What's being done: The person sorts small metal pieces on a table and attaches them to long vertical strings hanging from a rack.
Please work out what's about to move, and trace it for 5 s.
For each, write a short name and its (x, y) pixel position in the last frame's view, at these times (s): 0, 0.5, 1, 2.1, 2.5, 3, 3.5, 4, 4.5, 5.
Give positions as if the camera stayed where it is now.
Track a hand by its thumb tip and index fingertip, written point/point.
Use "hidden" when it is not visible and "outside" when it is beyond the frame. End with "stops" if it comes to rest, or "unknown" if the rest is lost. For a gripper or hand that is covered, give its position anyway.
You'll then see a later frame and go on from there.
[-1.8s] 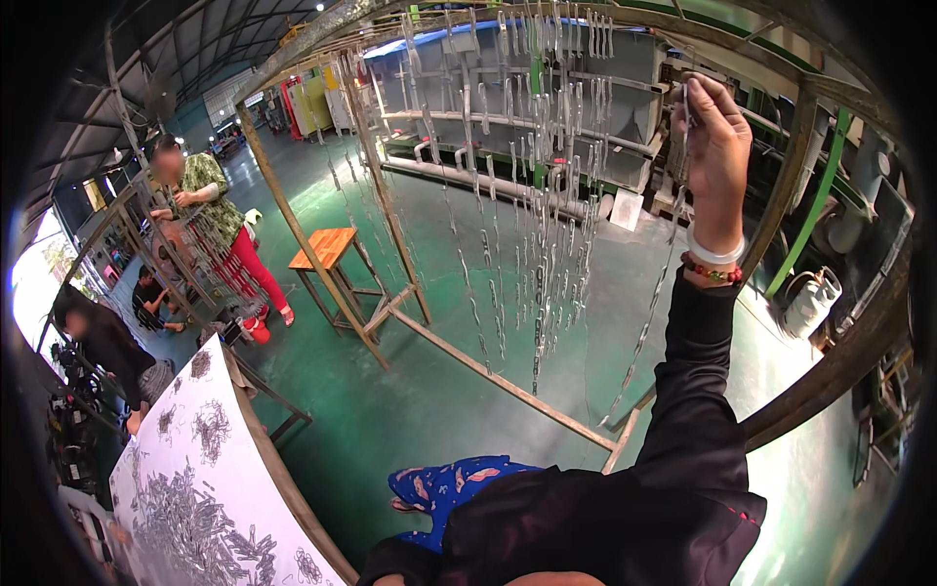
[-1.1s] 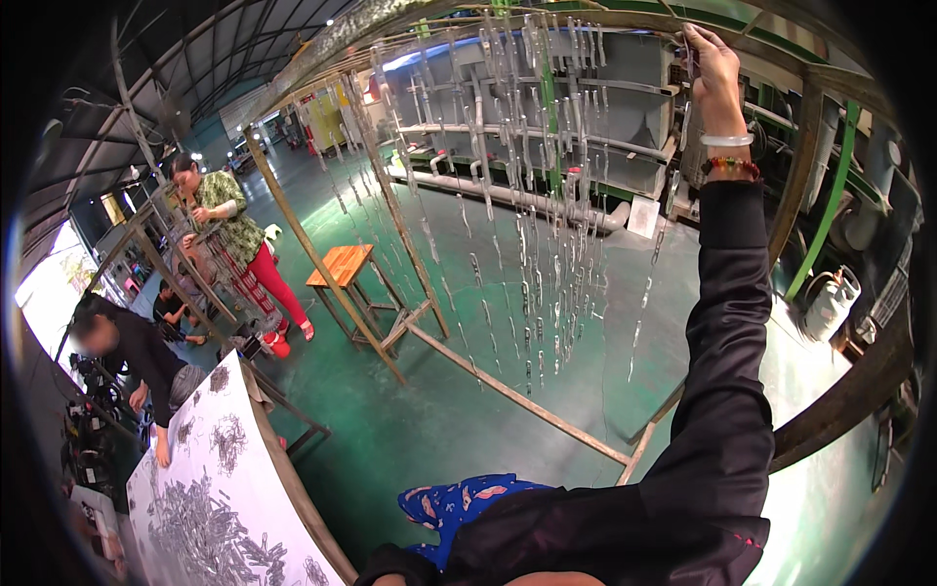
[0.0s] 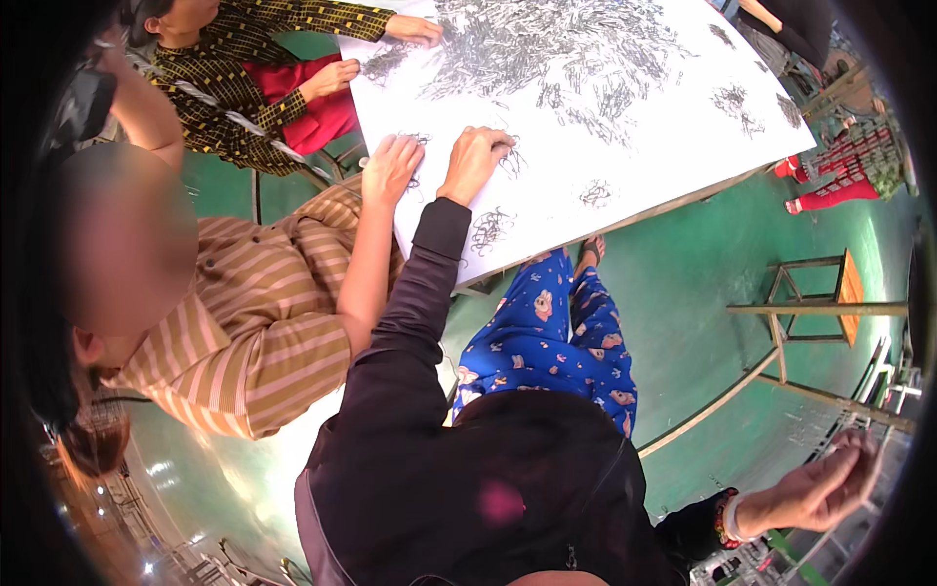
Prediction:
short chain of metal clips and hooks: hidden hidden hidden hidden hidden (632, 142) (661, 150) (670, 147) (651, 206) (644, 248)
left hand: (505, 149)/(508, 144) (512, 141)/(512, 134) (492, 178)/(493, 175) (578, 174)/(580, 166) (507, 162)/(504, 158) (506, 172)/(501, 170) (561, 168)/(569, 155) (542, 149)/(535, 147) (595, 171)/(591, 168) (640, 244)/(639, 237)
right hand: (853, 455)/(876, 445) (802, 320)/(808, 305) (801, 356)/(802, 345) (770, 353)/(770, 346) (656, 158)/(660, 149) (630, 150)/(635, 148) (654, 146)/(657, 139) (663, 149)/(668, 140) (652, 207)/(650, 206) (636, 266)/(642, 255)

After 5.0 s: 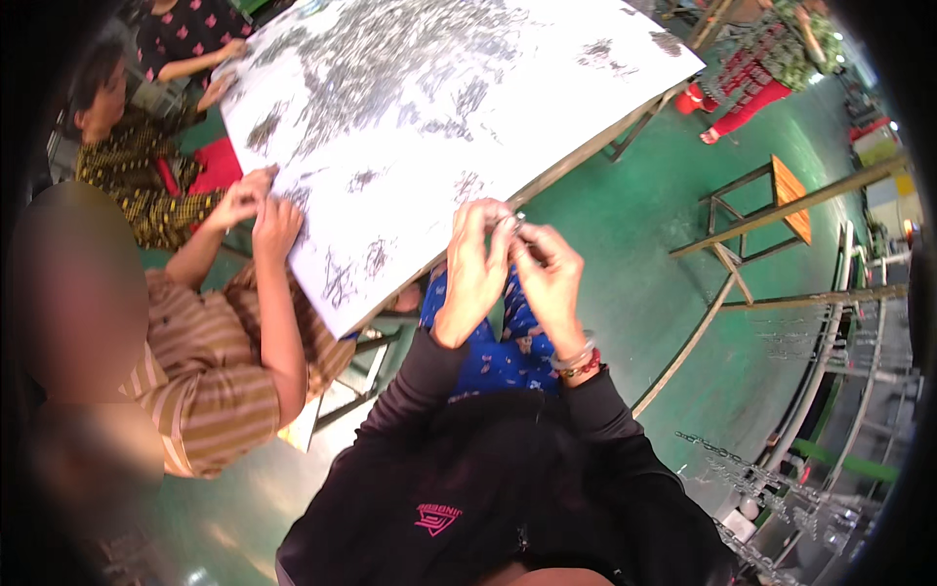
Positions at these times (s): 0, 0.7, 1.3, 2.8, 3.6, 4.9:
short chain of metal clips and hooks: (515, 221) (518, 223) (518, 213) (730, 187) (737, 129) (717, 71)
left hand: (506, 219)/(504, 213) (505, 229)/(510, 223) (510, 217)/(516, 213) (654, 59)/(657, 62) (746, 87)/(746, 91) (724, 74)/(722, 73)
right hand: (515, 242)/(519, 229) (519, 145)/(523, 143) (520, 134)/(520, 132) (726, 189)/(731, 186) (739, 136)/(741, 130) (666, 76)/(668, 61)

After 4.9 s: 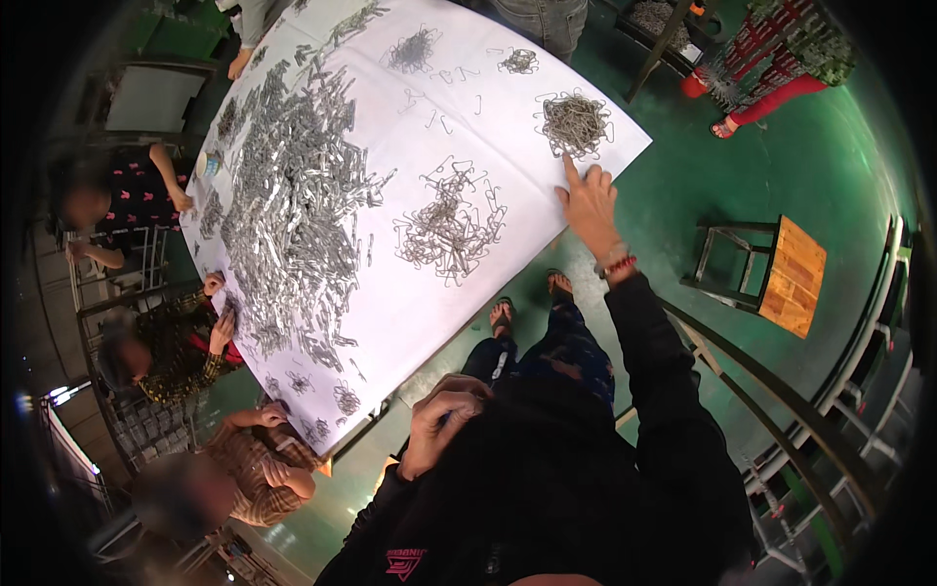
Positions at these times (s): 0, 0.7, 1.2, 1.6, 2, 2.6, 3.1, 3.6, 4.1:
short chain of metal clips and hooks: (495, 372) (511, 340) (506, 335) (506, 337) (501, 342) (495, 347) (486, 355) hidden hidden
small wire hook: hidden hidden hidden hidden hidden hidden (554, 158) (406, 279) (388, 309)
small wire hook: hidden hidden hidden hidden hidden hidden hidden (403, 289) (384, 327)
left hand: (478, 406)/(479, 401) (498, 377)/(496, 377) (495, 373)/(491, 379) (489, 372)/(485, 372) (485, 372)/(481, 373) (482, 376)/(479, 377) (482, 378)/(481, 377) (459, 395)/(458, 392) (416, 405)/(416, 396)
right hand: (561, 192)/(570, 158) (565, 151)/(565, 148) (577, 148)/(577, 146) (588, 135)/(584, 123) (578, 151)/(575, 146) (581, 139)/(582, 138) (553, 155)/(551, 156) (412, 277)/(412, 277) (378, 242)/(371, 243)

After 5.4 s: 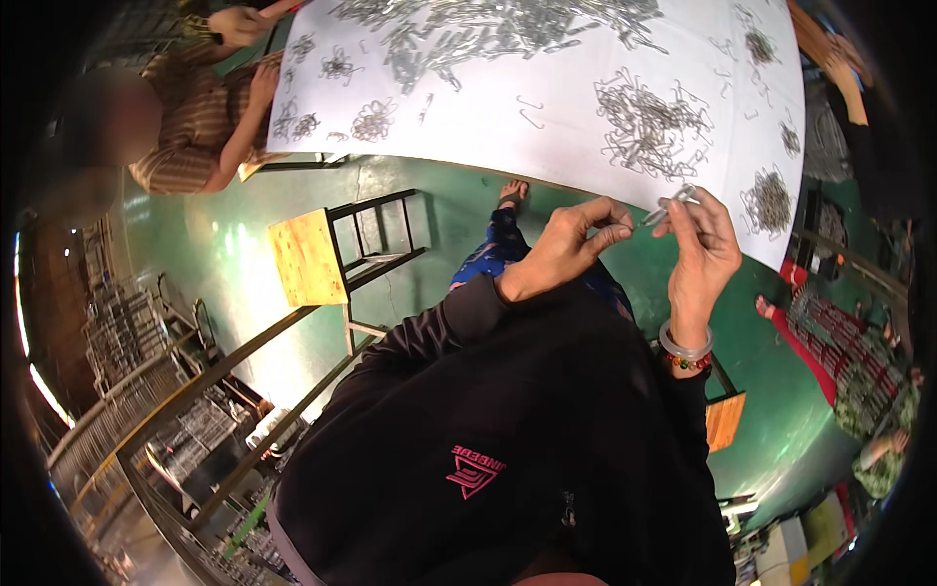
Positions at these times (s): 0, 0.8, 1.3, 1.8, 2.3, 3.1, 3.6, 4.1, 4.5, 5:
short chain of metal clips and hooks: (662, 211) (614, 222) (586, 225) (576, 216) (568, 207) (492, 229) (569, 246) (722, 330) (742, 348) (749, 351)
small wire hook: (530, 103) (533, 104) (530, 104) (556, 127) (586, 197) hidden hidden hidden hidden hidden
left hand: (630, 235)/(627, 228) (521, 113)/(530, 104) (519, 114)/(518, 109) (542, 128)/(545, 125) (579, 200)/(585, 200) (487, 230)/(488, 224) (560, 244)/(564, 241) (691, 326)/(696, 317) (714, 340)/(720, 337) (726, 350)/(733, 347)
right hand: (671, 204)/(684, 187) (620, 233)/(639, 220) (586, 227)/(605, 220) (576, 220)/(594, 210) (575, 219)/(587, 214) (561, 56)/(557, 44) (608, 150)/(620, 147) (722, 330)/(735, 327) (740, 352)/(751, 351) (744, 354)/(755, 352)

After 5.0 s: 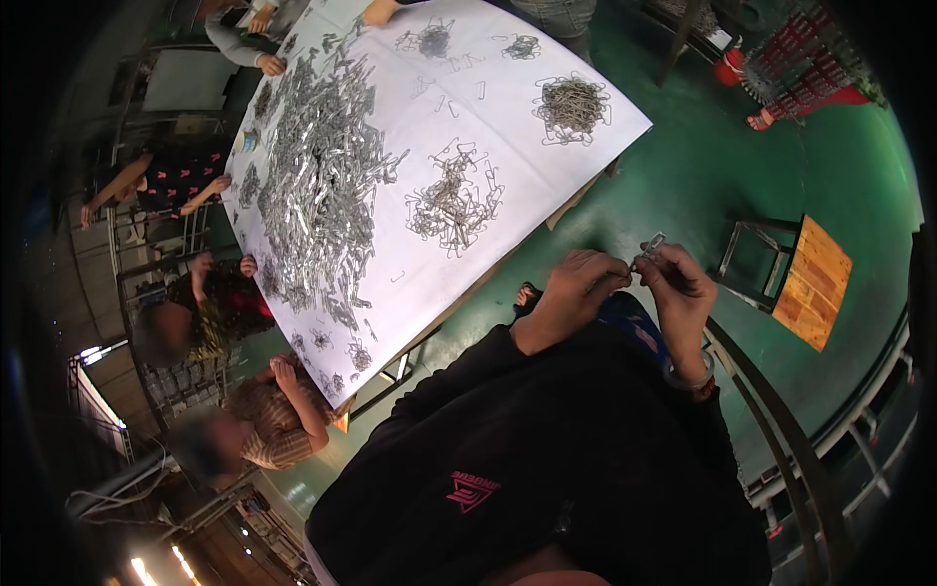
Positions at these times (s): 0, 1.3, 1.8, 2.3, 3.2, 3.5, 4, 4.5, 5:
short chain of metal clips and hooks: (644, 253) (647, 256) (635, 278) (628, 279) (626, 272) (625, 288) (627, 260) (630, 276) (633, 261)
left hand: (623, 282)/(623, 273) (564, 106)/(554, 101) (553, 118)/(548, 114) (536, 130)/(540, 129) (559, 108)/(553, 106) (548, 113)/(542, 112) (566, 137)/(564, 134) stops
right hand: (640, 264)/(647, 249) (661, 280)/(674, 275) (654, 287)/(672, 276) (650, 296)/(667, 283) (649, 294)/(664, 286) (646, 294)/(664, 281) (645, 284)/(660, 276) (648, 283)/(663, 274) (652, 288)/(669, 276)

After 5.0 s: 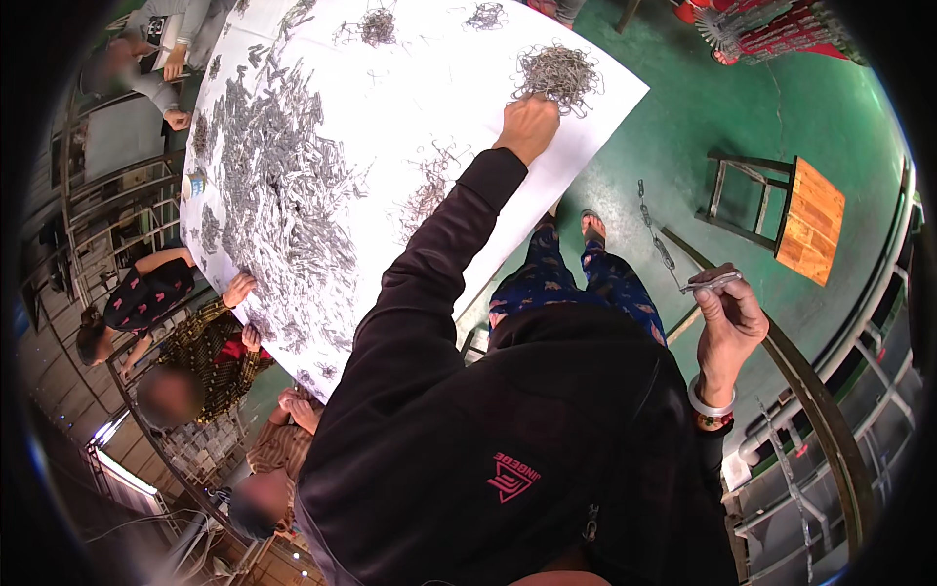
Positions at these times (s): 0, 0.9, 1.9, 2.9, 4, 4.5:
short chain of metal clips and hooks: (672, 267) (688, 269) (612, 282) (513, 322) (472, 357) (471, 379)
small wire hook: (539, 100) (547, 119) (610, 275) hidden hidden hidden
small wire hook: hidden hidden hidden (540, 108) (538, 161) (470, 259)
left hand: (555, 117)/(546, 116) (545, 117)/(543, 114) (605, 284)/(600, 276) (506, 336)/(502, 334) (471, 370)/(468, 368) (472, 387)/(468, 383)
right hand: (694, 293)/(712, 281) (707, 292)/(723, 284) (612, 286)/(612, 277) (568, 134)/(545, 108) (538, 160)/(531, 151) (463, 263)/(458, 256)

